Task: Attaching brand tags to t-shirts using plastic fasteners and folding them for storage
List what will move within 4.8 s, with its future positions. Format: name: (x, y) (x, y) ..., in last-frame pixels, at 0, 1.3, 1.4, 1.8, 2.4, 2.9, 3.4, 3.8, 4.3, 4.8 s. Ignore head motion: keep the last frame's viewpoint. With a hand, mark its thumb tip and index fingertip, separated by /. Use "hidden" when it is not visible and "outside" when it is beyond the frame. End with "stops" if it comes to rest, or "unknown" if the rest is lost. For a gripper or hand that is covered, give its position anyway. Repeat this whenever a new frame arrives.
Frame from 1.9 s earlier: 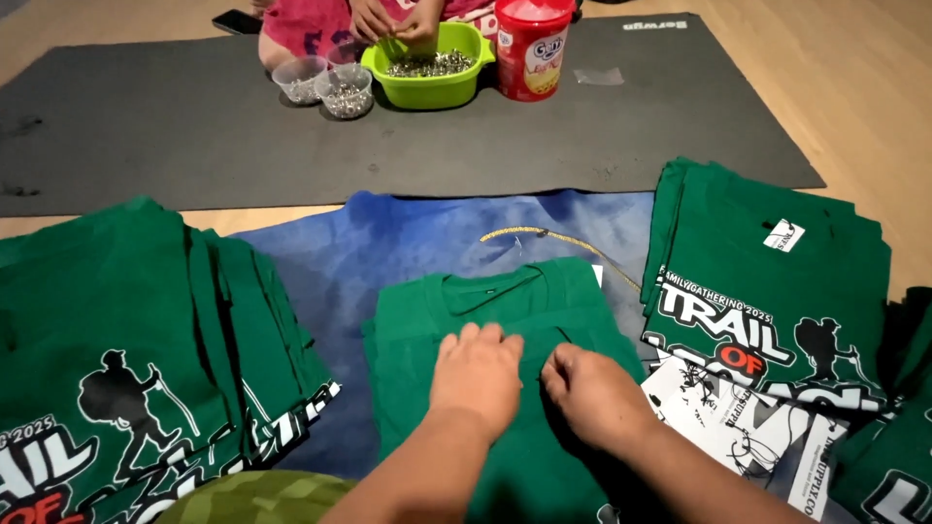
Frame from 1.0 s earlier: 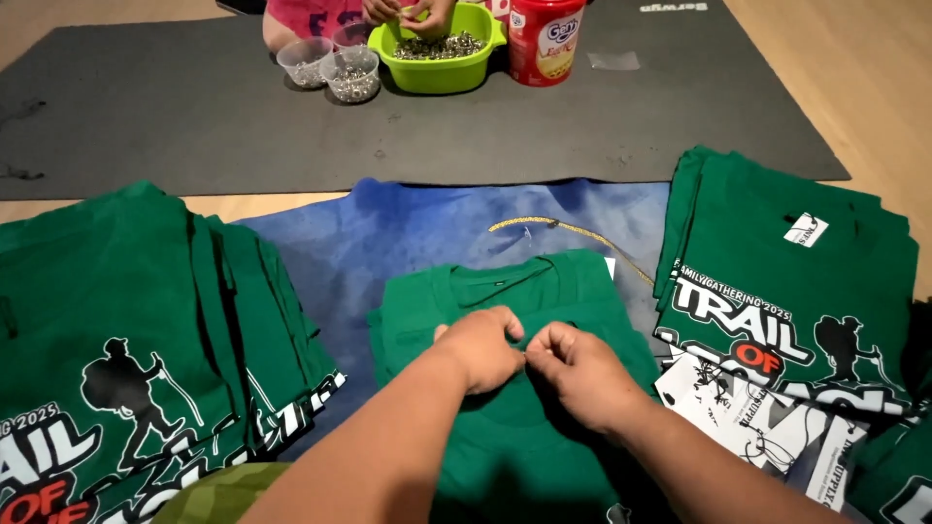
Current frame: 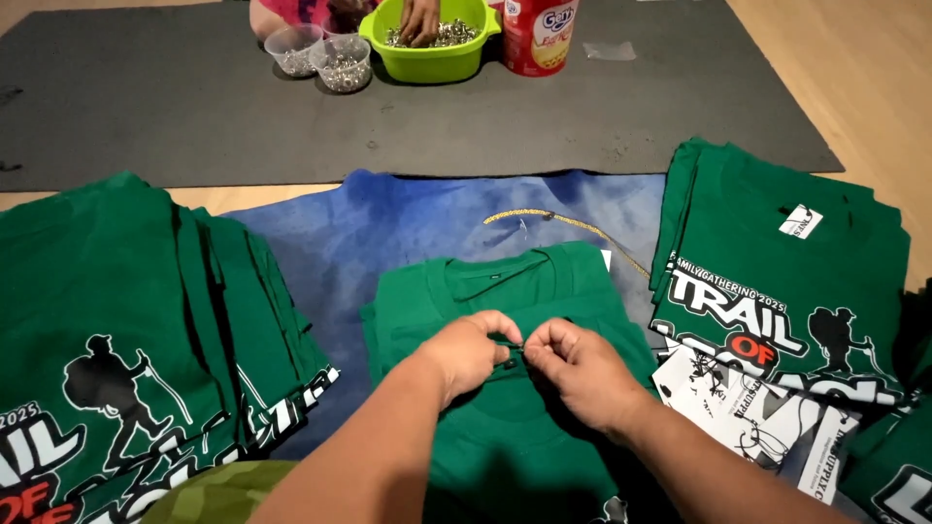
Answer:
left hand: (499, 356)/(516, 346) (518, 360)/(522, 351) (517, 361)/(522, 350) (520, 359)/(521, 344) (520, 358)/(519, 342) (519, 359)/(515, 341) (513, 372)/(515, 339) (513, 366)/(516, 338) (502, 363)/(512, 346) (504, 365)/(506, 341)
right hand: (534, 355)/(532, 363) (531, 363)/(527, 363) (530, 364)/(526, 363) (531, 367)/(527, 366) (532, 360)/(531, 359) (529, 369)/(524, 363) (526, 372)/(516, 362) (527, 371)/(521, 362) (530, 384)/(531, 384) (525, 377)/(522, 379)

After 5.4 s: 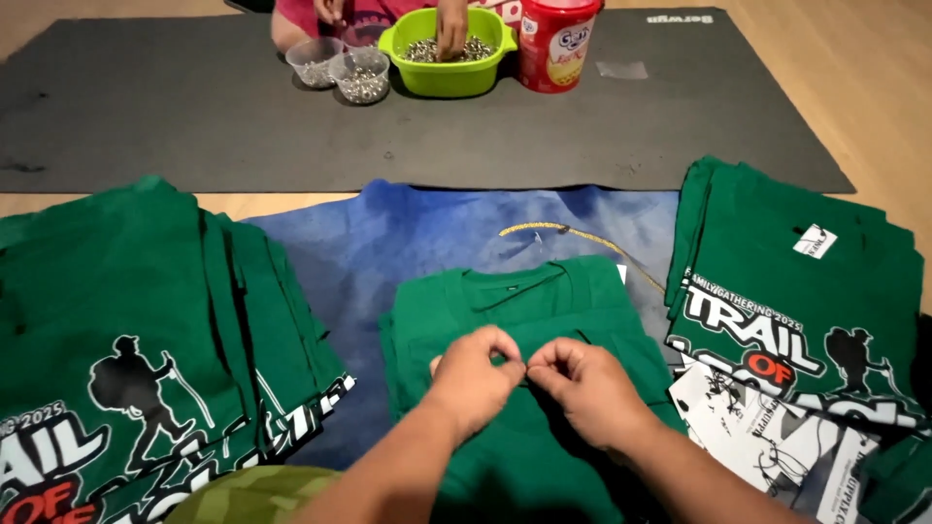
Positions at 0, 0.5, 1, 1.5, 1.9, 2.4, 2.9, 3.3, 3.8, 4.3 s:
left hand: (515, 369)/(513, 366) (519, 375)/(516, 383) (517, 378)/(514, 382) (521, 373)/(515, 386) (514, 365)/(514, 345) (523, 376)/(519, 342) (533, 365)/(517, 328) stops
right hand: (538, 374)/(533, 379) (540, 378)/(528, 372) (538, 382)/(525, 378) (568, 378)/(565, 382) (545, 376)/(543, 376) (545, 379)/(543, 375) (544, 366)/(545, 353) (537, 370)/(540, 369) (534, 369)/(526, 355) (522, 364)/(517, 357)

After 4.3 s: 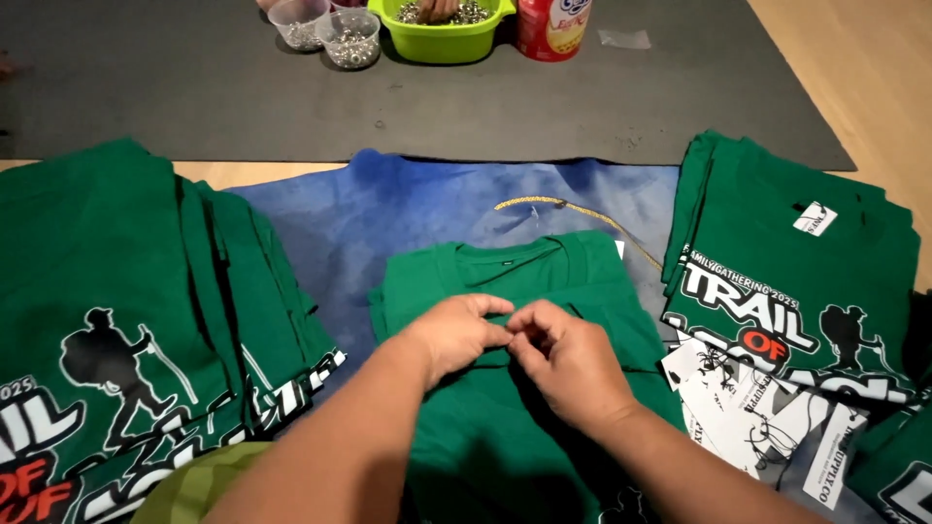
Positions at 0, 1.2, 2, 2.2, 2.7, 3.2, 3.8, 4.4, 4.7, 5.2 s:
green printed t-shirt: (529, 408) (535, 410) (535, 412) (535, 411) (536, 411) (533, 417) (535, 437) (531, 452) (539, 445) (534, 436)
white brand tag with black fastener: hidden hidden hidden hidden hidden hidden (523, 450) (550, 387) (562, 420) (562, 426)
left hand: (503, 338)/(509, 312) (507, 353)/(508, 360) (502, 356)/(495, 362) (502, 356)/(497, 364) (502, 344)/(499, 359) (490, 327)/(491, 331) (451, 354)/(446, 378) (477, 425)/(462, 430) (490, 409)/(464, 416) (503, 393)/(490, 396)
right hand: (518, 343)/(513, 335) (527, 352)/(525, 346) (527, 349)/(525, 350) (529, 348)/(527, 352) (526, 347)/(526, 352) (523, 349)/(524, 356) (572, 332)/(574, 343) (529, 407)/(558, 373) (561, 405)/(559, 384) (567, 408)/(564, 397)

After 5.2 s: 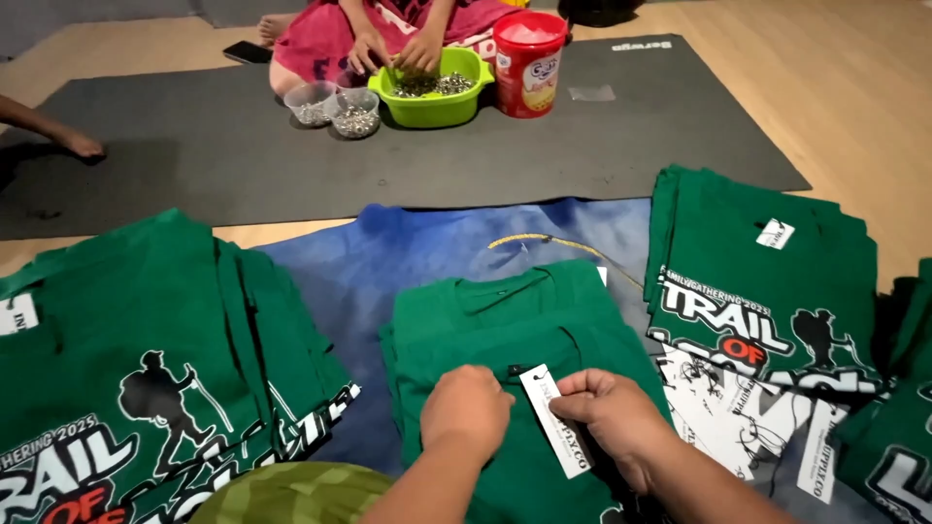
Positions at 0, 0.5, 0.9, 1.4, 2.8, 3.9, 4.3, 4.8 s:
white brand tag with black fastener: (555, 421) (525, 432) (529, 421) (514, 421) (531, 404) (544, 425) (531, 434) (531, 405)
left hand: (502, 399)/(490, 404) (503, 455)/(501, 460) (537, 457)/(519, 469) (510, 399)/(504, 450) (525, 400)/(528, 438) (506, 428)/(508, 436) (522, 450)/(531, 463) (497, 446)/(500, 437)
right hand: (559, 407)/(556, 398) (537, 411)/(526, 409) (538, 407)/(524, 411) (529, 410)/(516, 407) (535, 444)/(530, 443) (540, 400)/(539, 422) (529, 414)/(526, 406) (543, 382)/(540, 375)

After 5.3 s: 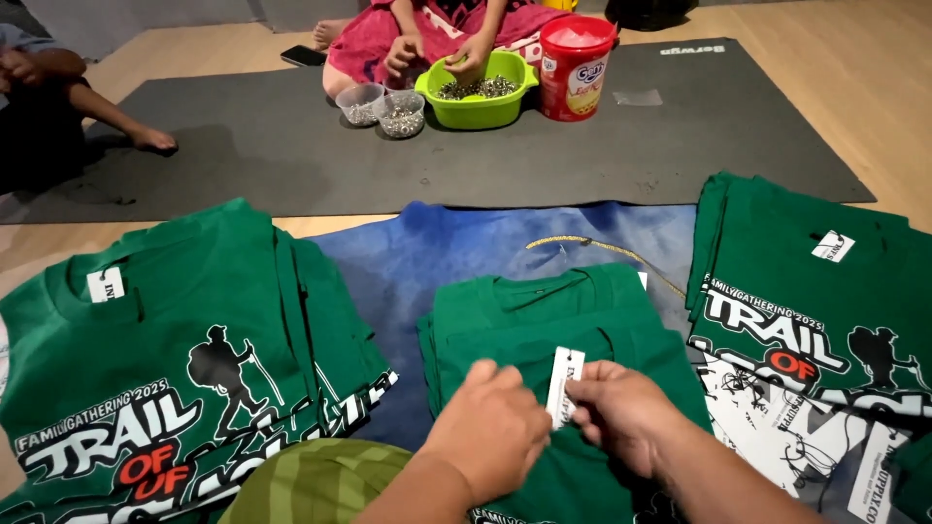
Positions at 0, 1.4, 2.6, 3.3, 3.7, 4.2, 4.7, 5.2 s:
green printed t-shirt: (565, 422) (569, 420) (560, 424) (560, 423) (565, 421) (668, 394) (801, 282) (814, 276)
white brand tag with black fastener: (564, 387) (556, 383) (556, 383) (556, 383) (556, 381) (652, 329) (822, 225) (822, 248)
left hand: (542, 435)/(531, 428) (482, 336)/(495, 327) (453, 375)/(426, 366) (469, 407)/(468, 402) (480, 409)/(482, 383) (591, 342)/(590, 305) (772, 220)/(726, 171) (700, 381)/(742, 339)
right hand: (573, 386)/(572, 385) (643, 350)/(605, 301) (666, 377)/(686, 382) (642, 386)/(656, 387) (669, 381)/(650, 390) (744, 345)/(739, 339) (908, 252)/outside (780, 398)/(796, 324)

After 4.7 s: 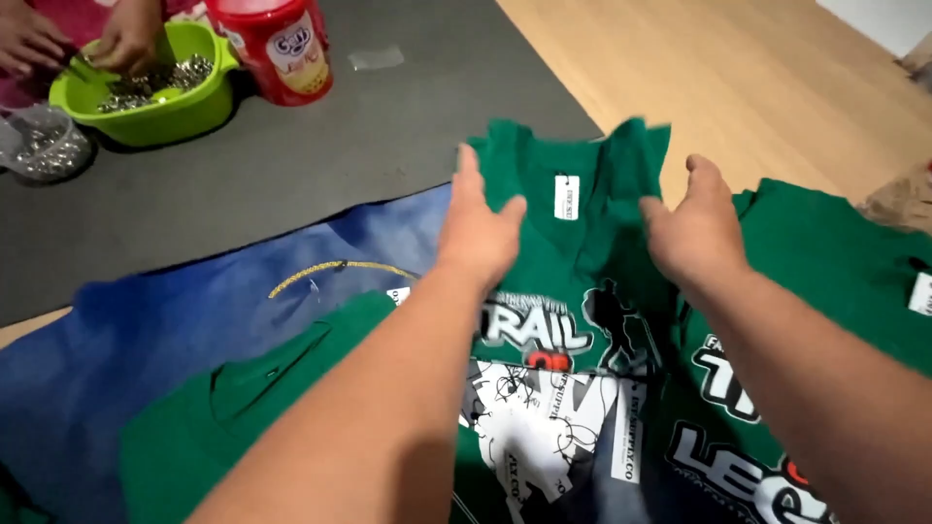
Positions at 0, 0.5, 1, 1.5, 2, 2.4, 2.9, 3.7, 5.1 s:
green printed t-shirt: (565, 262) (583, 242) (583, 278) stops
white brand tag with black fastener: (566, 196) (577, 218) stops
green printed t-shirt: (233, 429) (233, 429) (233, 429) (233, 429) (233, 429) (233, 429) (233, 429) (373, 448) (406, 517)
left hand: (516, 206)/(462, 154) (506, 389)/(542, 323) (446, 436)/(405, 368) outside/(392, 483) outside/(386, 511) outside/(394, 520) outside outside outside
right hand: (646, 206)/(693, 165) (586, 373)/(586, 288) (470, 483)/(465, 392) (402, 514)/(387, 435) (433, 503)/(382, 470) (424, 523)/(380, 475) outside/(361, 503) outside (498, 468)/(505, 464)

